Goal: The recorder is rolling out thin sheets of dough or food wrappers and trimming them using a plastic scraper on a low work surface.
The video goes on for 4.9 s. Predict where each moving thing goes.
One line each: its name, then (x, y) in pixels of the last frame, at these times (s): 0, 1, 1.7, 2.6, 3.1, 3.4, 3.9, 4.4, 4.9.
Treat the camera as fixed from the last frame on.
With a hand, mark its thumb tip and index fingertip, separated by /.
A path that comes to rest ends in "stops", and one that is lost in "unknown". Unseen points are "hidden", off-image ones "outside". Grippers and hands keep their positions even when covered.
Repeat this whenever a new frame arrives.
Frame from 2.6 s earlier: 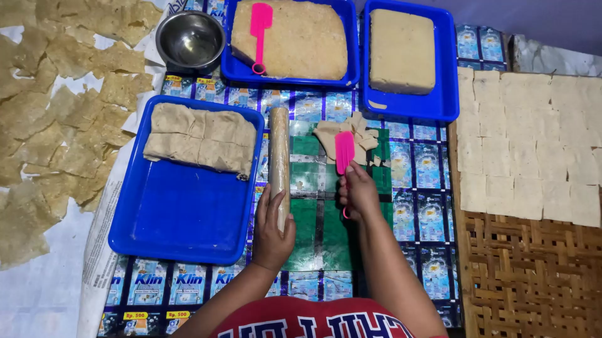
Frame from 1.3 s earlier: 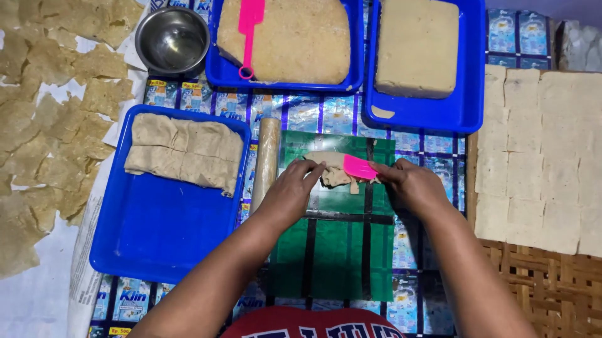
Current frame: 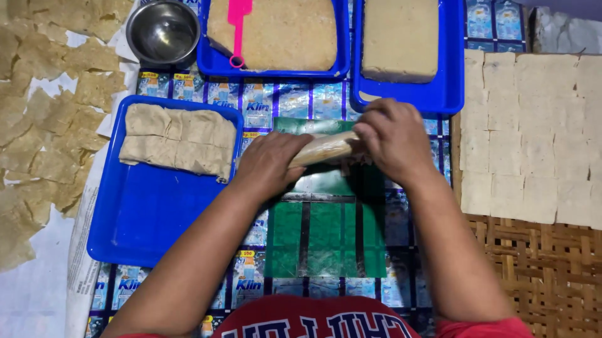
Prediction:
wooden rolling pin: (326, 148) (331, 154) (329, 171) (332, 181) (340, 166) (333, 166) (323, 190) (321, 202) (324, 160)
piece of beige dough: (346, 161) (329, 156) (328, 160) (352, 172) (337, 164) (331, 165) (325, 165) (326, 168) (327, 177)
left hand: (300, 173)/(310, 138) (307, 128)/(297, 115) (306, 161)/(298, 136) (352, 156)/(356, 130) (327, 129)/(317, 102) (303, 137)/(297, 111) (294, 185)/(289, 164) (295, 212)/(286, 185) (294, 121)/(277, 95)
right hand: (356, 126)/(364, 128) (364, 127)/(363, 119) (356, 159)/(358, 136) (351, 214)/(368, 194) (370, 185)/(372, 162) (359, 138)/(368, 114) (349, 183)/(359, 157) (346, 202)/(362, 174) (347, 115)/(359, 90)

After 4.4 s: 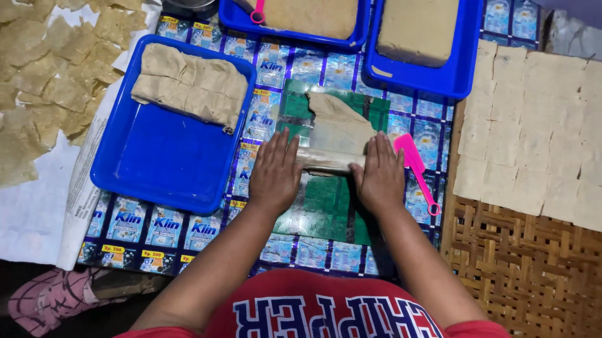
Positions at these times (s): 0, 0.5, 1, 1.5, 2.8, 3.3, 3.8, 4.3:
wooden rolling pin: (327, 161) (337, 121) (330, 143) (333, 163) (331, 200) (319, 214) stops
pink plastic spatula: (417, 170) (417, 170) (417, 170) (417, 170) (418, 170) (409, 173) (378, 165) (346, 160)
piece of beige dough: (337, 130) (335, 146) (330, 135) (341, 130) stops
left hand: (302, 165)/(297, 138) (312, 76)/(300, 49) (305, 129)/(301, 107) (304, 175)/(298, 146) (292, 189)/(301, 171) (294, 214)/(294, 188) stops
right hand: (352, 164)/(372, 138) (365, 78)/(381, 56) (353, 132)/(366, 107) (352, 176)/(380, 149) (416, 175)/(418, 155) (395, 172)/(398, 172) (363, 164)/(367, 165) (330, 163)/(335, 161)

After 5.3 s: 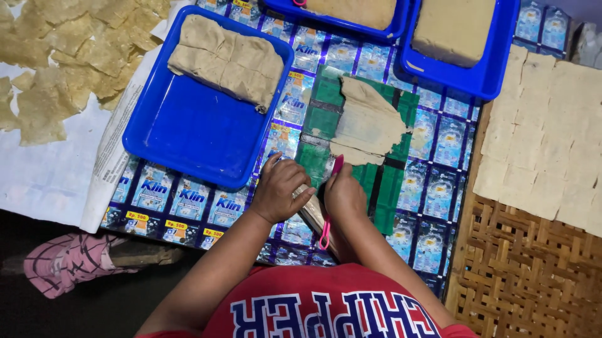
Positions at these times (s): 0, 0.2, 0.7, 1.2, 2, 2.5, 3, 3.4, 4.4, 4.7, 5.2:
pink plastic spatula: (332, 195) (332, 189) (336, 167) (364, 132) (444, 142) (432, 132) (398, 120) (413, 133) (385, 152) (411, 170) (435, 143)
right hand: (335, 176)/(341, 177) (336, 168)/(341, 170) (342, 146)/(346, 150) (364, 115)/(372, 114) (421, 140)/(427, 140) (409, 129)/(412, 131) (376, 124)/(382, 121) (401, 130)/(409, 130) (386, 134)/(395, 136) (409, 174)/(415, 162) (416, 124)/(411, 118)

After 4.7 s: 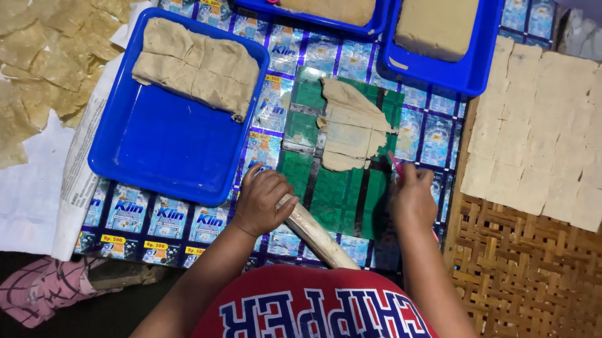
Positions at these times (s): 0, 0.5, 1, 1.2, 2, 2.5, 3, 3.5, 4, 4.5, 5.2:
pink plastic spatula: (399, 178) (422, 149) (412, 134) (412, 175) (416, 153) (378, 176) (378, 125) (412, 139) (377, 172) (349, 162) (367, 180)
piece of beige dough: (353, 124) (353, 124) (353, 124) (353, 124) (353, 124) (353, 124) (342, 106) (360, 107) stops
thin square dough sheet: hidden hidden hidden hidden hidden hidden (344, 141) (344, 141) (359, 143) (333, 141) (384, 154)
left hand: (299, 198)/(290, 193) (300, 199)/(292, 194) (299, 199)/(291, 195) (300, 199)/(291, 194) (299, 199)/(290, 196) (296, 197)/(288, 194) (296, 197)/(289, 193) (287, 190)/(291, 189) (352, 143)/(356, 141) (337, 114)/(338, 131) (389, 155)/(388, 151)
right hand: (397, 183)/(403, 170) (403, 129)/(398, 123) (408, 128)/(409, 141) (410, 175)/(415, 190) (409, 149)/(414, 165) (369, 176)/(386, 190) (377, 127)/(376, 131) (410, 150)/(412, 154) (379, 175)/(371, 185) (359, 189)/(362, 175) (392, 188)/(380, 179)

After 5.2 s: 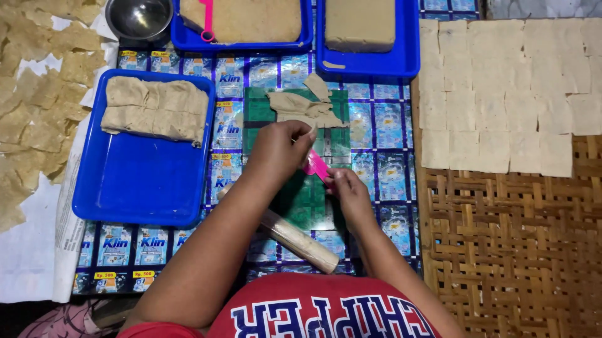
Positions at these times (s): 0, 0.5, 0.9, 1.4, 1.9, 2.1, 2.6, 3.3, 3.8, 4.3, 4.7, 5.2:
wooden rolling pin: (280, 230) (280, 230) (280, 230) hidden hidden hidden hidden (314, 239) (317, 252) (309, 248) stops
pink plastic spatula: (325, 176) (343, 169) (343, 169) (343, 169) (343, 169) (343, 169) (343, 169) (361, 184) (348, 179) (309, 135) (355, 157) (367, 152)
piece of beige dough: (305, 108) (305, 108) (305, 108) (305, 108) (305, 108) (305, 108) (305, 108) (305, 108) (305, 108) (340, 125) (338, 125) (344, 125)
thin square dough sheet: (309, 141) (392, 178) (516, 190) outside outside outside outside outside outside hidden hidden hidden
left hand: (312, 140)/(313, 138) (376, 162)/(378, 156) (493, 172)/(503, 164) (588, 156)/outside outside (601, 143)/outside (588, 147)/outside (313, 214)/(309, 198) (300, 239)/(300, 220) (296, 236)/(297, 217) stops
right hand: (339, 172)/(329, 169) (444, 186)/(417, 179) (581, 217)/(552, 200) outside outside outside outside (366, 222)/(372, 205) (357, 203)/(353, 182) (312, 149)/(314, 131) (360, 161)/(352, 152) (369, 159)/(361, 145)

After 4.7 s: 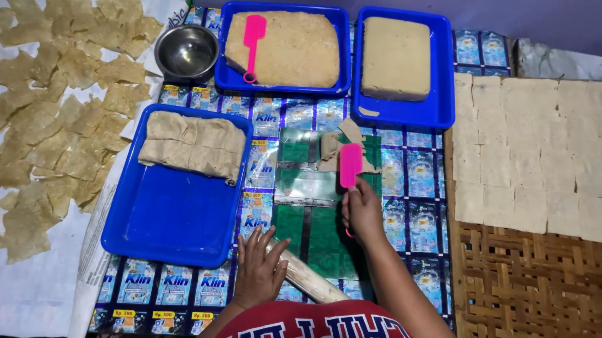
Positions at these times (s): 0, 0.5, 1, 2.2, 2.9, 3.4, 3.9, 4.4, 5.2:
wooden rolling pin: (300, 273) (303, 273) (309, 277) (309, 277) (309, 277) (309, 283) (313, 257) (314, 243) (335, 151)
pink plastic spatula: (351, 185) (363, 181) (389, 177) (346, 171) (351, 161) (358, 163) (365, 204) (362, 172) hidden
piece of beige dough: (335, 153) (340, 154) (334, 151) (336, 151) (321, 148) (331, 160) (331, 160) (331, 160) (335, 164)
left hand: (285, 259)/(287, 240) (285, 260)/(286, 239) (285, 233)/(290, 214) (316, 169)/(320, 147) (298, 198)/(294, 179) (278, 293)/(280, 259) (278, 267)/(278, 238) (280, 256)/(279, 229) (318, 138)/(304, 137)
right hand: (353, 189)/(346, 181) (363, 188)/(356, 174) (398, 178)/(390, 170) (358, 183)/(345, 165) (369, 168)/(351, 156) (374, 174)/(359, 158) (375, 210)/(374, 203) (365, 175)/(368, 178) (361, 133)/(369, 140)

